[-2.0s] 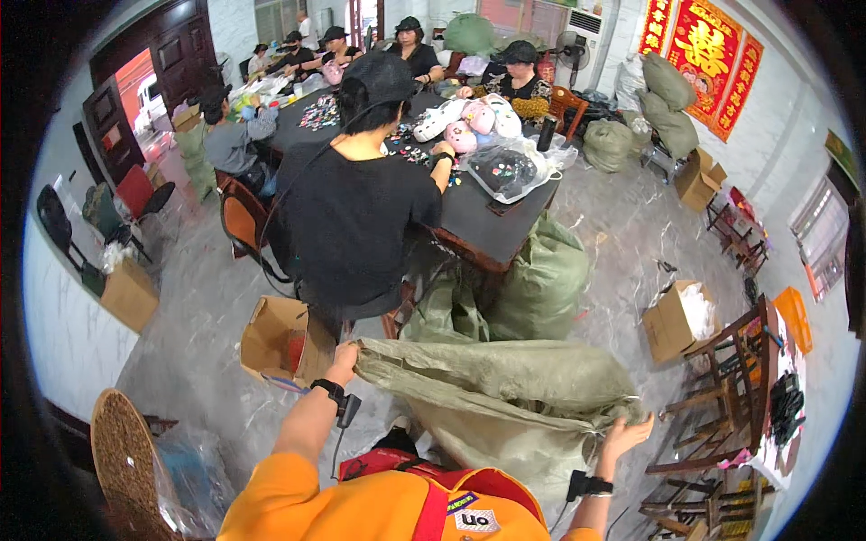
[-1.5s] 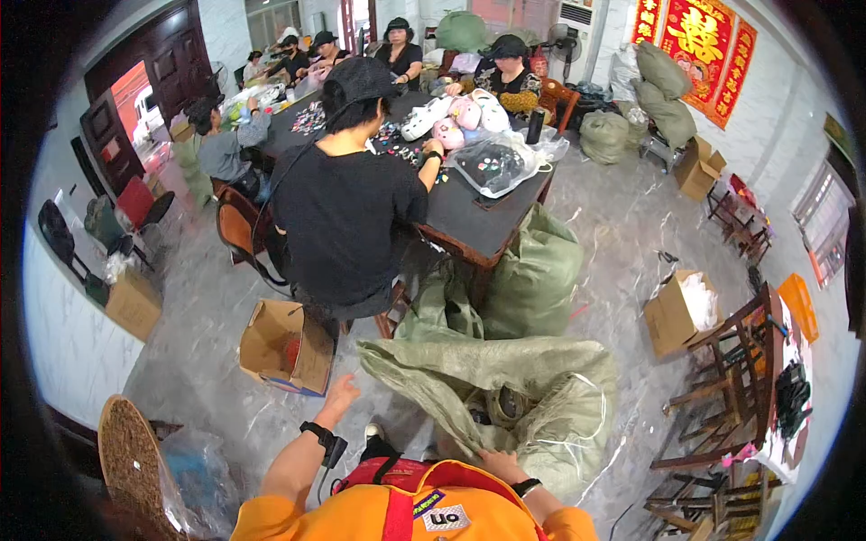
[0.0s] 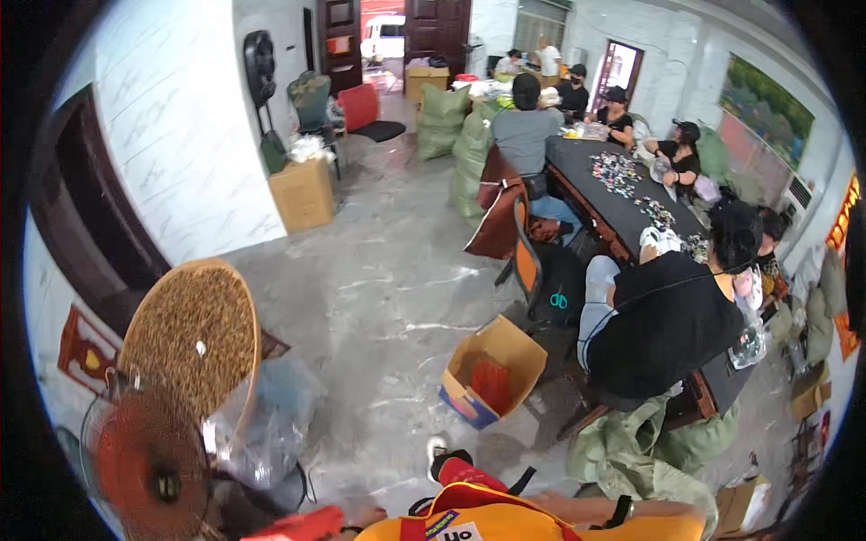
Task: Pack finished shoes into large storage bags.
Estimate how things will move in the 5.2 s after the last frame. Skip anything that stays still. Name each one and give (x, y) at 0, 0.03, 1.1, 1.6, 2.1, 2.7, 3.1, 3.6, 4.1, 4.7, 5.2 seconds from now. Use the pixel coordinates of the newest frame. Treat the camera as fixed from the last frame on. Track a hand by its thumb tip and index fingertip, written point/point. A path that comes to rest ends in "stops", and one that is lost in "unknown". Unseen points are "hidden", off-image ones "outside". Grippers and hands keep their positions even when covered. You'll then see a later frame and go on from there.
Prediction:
left hand: (360, 495)/(359, 496) (348, 479)/(346, 480) (307, 324)/(306, 325) (383, 219)/(383, 222) (352, 222)/(352, 223) (391, 151)/(393, 154) (386, 144)/(386, 148) (394, 130)/(393, 132) (442, 93)/(444, 90) (442, 101)/(440, 103) (429, 100)/(423, 96)
right hand: (531, 521)/(509, 502) (526, 518)/(502, 501) (420, 288)/(410, 269) (435, 185)/(431, 184) (408, 144)/(401, 148) (424, 129)/(425, 136) (445, 119)/(447, 127) (450, 116)/(452, 122) (461, 112)/(464, 118) (473, 102)/(474, 106) (473, 90)/(481, 93)

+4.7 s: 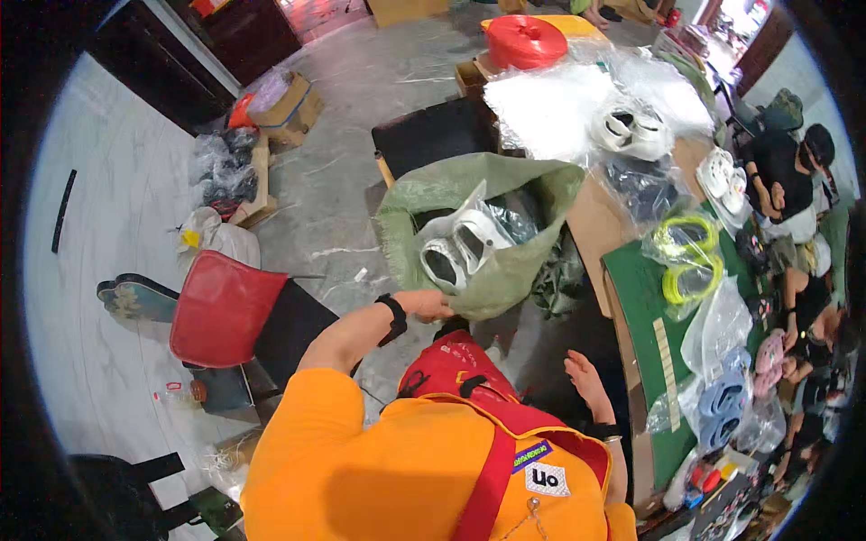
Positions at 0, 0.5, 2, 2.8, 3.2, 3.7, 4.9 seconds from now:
green woven sack with bagged shoes: (474, 237) (484, 248) (451, 238) (460, 240) (494, 220) (475, 218) (466, 222)
left hand: (446, 309)/(440, 307) (395, 227)/(371, 203) (384, 207)/(387, 210) (359, 193)/(357, 195) (395, 146)/(391, 153) (386, 141)/(383, 134) (449, 263)/(468, 233)
right hand: (567, 361)/(569, 352) (569, 212)/(596, 211) (511, 194)/(510, 208) (555, 140)/(553, 138) (491, 236)/(479, 214) (530, 270)/(520, 266) (522, 244)/(522, 240)

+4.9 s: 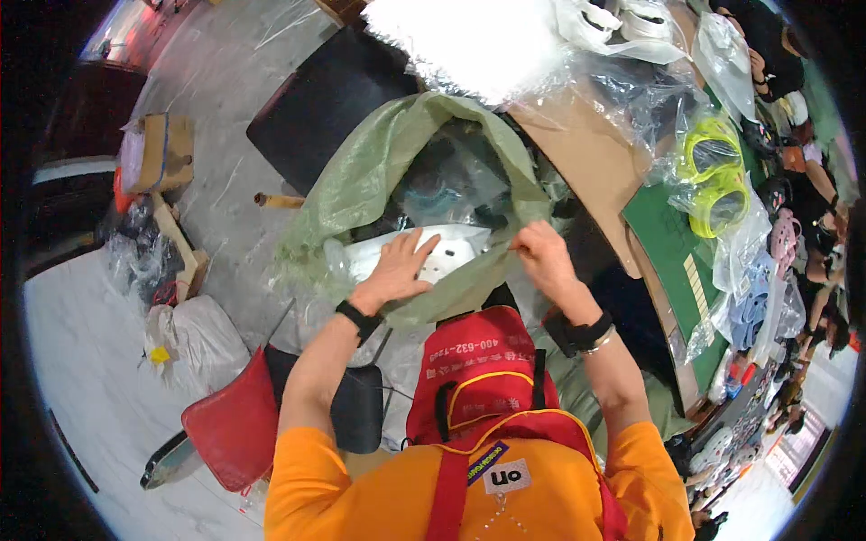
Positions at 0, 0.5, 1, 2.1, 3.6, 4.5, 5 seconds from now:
green woven sack with bagged shoes: (422, 210) (436, 207) (453, 199) (431, 202) stops
bagged white clogs with green charms: (417, 257) (407, 242) (420, 219) (411, 223) (392, 213) stops
bagged lime-green clogs: (713, 176) (713, 176) (713, 176) (713, 176) (710, 182) (710, 181) (747, 209)
left hand: (429, 287)/(436, 237) (364, 229)/(360, 204) (376, 193)/(351, 178) (500, 255)/(494, 229) (709, 252)/(704, 247) (704, 182)/(687, 171) (735, 182)/(727, 174)
right hand: (524, 250)/(522, 246) (551, 273)/(549, 269) (554, 252)/(551, 248) unknown

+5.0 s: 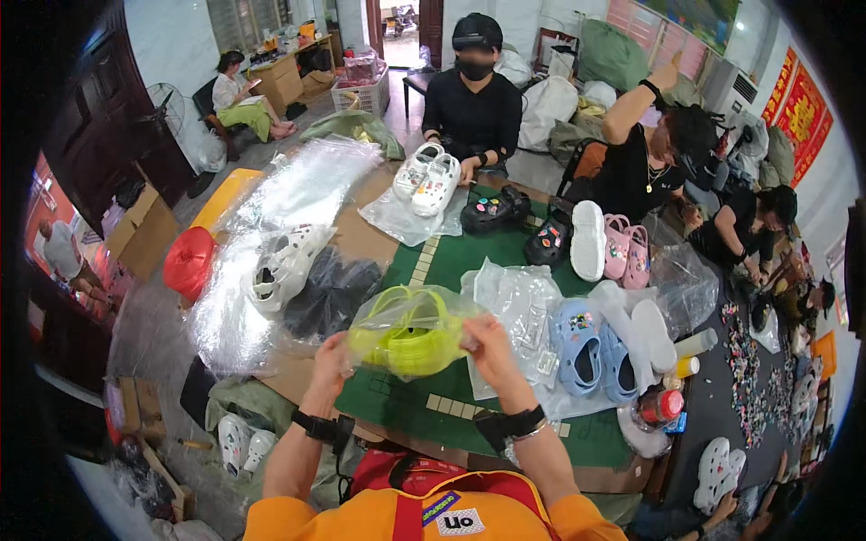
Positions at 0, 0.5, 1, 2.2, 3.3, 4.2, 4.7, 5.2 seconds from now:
green woven sack with bagged shoes: (257, 430) (257, 430) (257, 430) (257, 430) (257, 430) (266, 439) (265, 438) (273, 440)
bagged lime-green clogs: (409, 331) (402, 305) (403, 358) (385, 366) (227, 443) (258, 439) (252, 441) (252, 430)
left hand: (346, 337)/(350, 332) (323, 286)/(329, 277) (355, 401)/(350, 387) (365, 381)/(354, 373) (241, 468)/(245, 465) (268, 431)/(259, 411) (265, 441)/(246, 424) (229, 466)/(222, 470)
right hand: (472, 320)/(475, 322) (511, 281)/(518, 278) (466, 419)/(468, 419) (400, 422)/(408, 405) (268, 465)/(271, 458) (327, 441)/(332, 440) (329, 441)/(332, 434) (314, 424)/(321, 408)

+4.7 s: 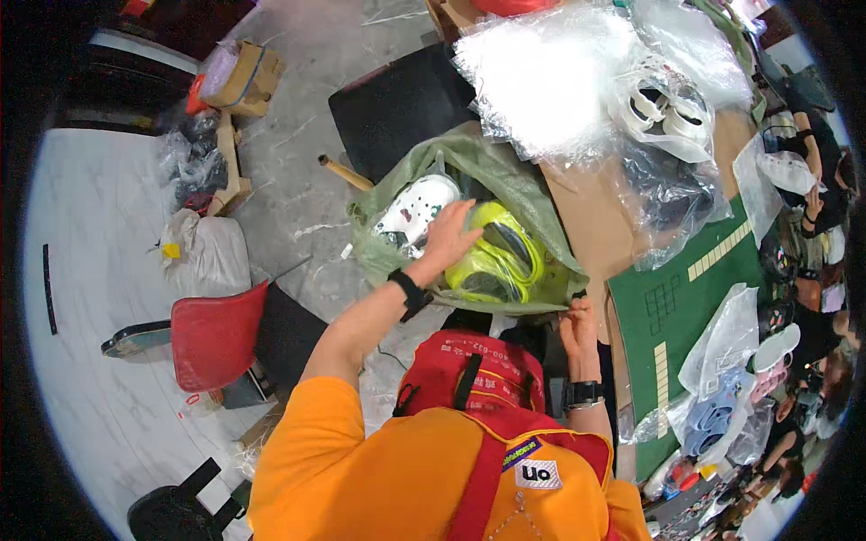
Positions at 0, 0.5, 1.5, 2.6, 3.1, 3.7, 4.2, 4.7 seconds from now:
green woven sack with bagged shoes: (463, 227) (461, 230) (467, 228) (425, 213) stops
bagged lime-green clogs: (494, 253) (510, 241) stops
bagged off-white clogs: (666, 108) (666, 108) (666, 108) (666, 108) (684, 111) (699, 293) (680, 319) (703, 328)
left hand: (471, 238)/(462, 200) (370, 221)/(350, 218) (338, 198)/(338, 179) (666, 231)/(667, 218) (714, 116)/(709, 121) (790, 221)/(782, 230) (764, 281)/(749, 287) (754, 317)/(748, 302)
right hand: (569, 311)/(581, 309) (583, 290)/(594, 275) (620, 218)/(615, 223) (634, 368)/(631, 365) (660, 340)/(657, 337) (765, 266)/(776, 253) (750, 302)/(747, 302) (750, 315)/(749, 306)

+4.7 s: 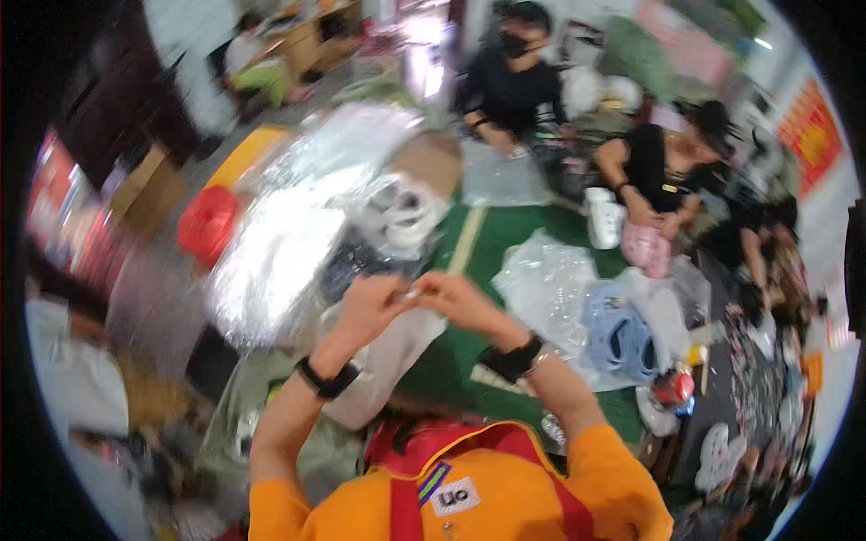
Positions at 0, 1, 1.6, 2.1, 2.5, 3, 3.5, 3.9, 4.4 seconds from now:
bagged off-white clogs: (386, 354) (487, 317) (502, 311) (476, 308) (484, 305) (484, 311) (498, 316) (511, 327) (509, 335)
left hand: (416, 300)/(400, 299) (409, 303)/(405, 297) (440, 290)/(439, 280) (400, 241)/(398, 232) (527, 300)/(544, 277) (558, 311)/(556, 305) (507, 294)/(502, 290) (456, 275)/(457, 273) (461, 296)/(469, 287)
right hand: (420, 300)/(417, 294) (562, 290)/(561, 290) (588, 292)/(585, 292) (574, 309)/(575, 305) (573, 309)/(573, 305) (557, 316)/(555, 312) (566, 316)/(565, 314) (582, 336)/(578, 337) (568, 350)/(570, 345)

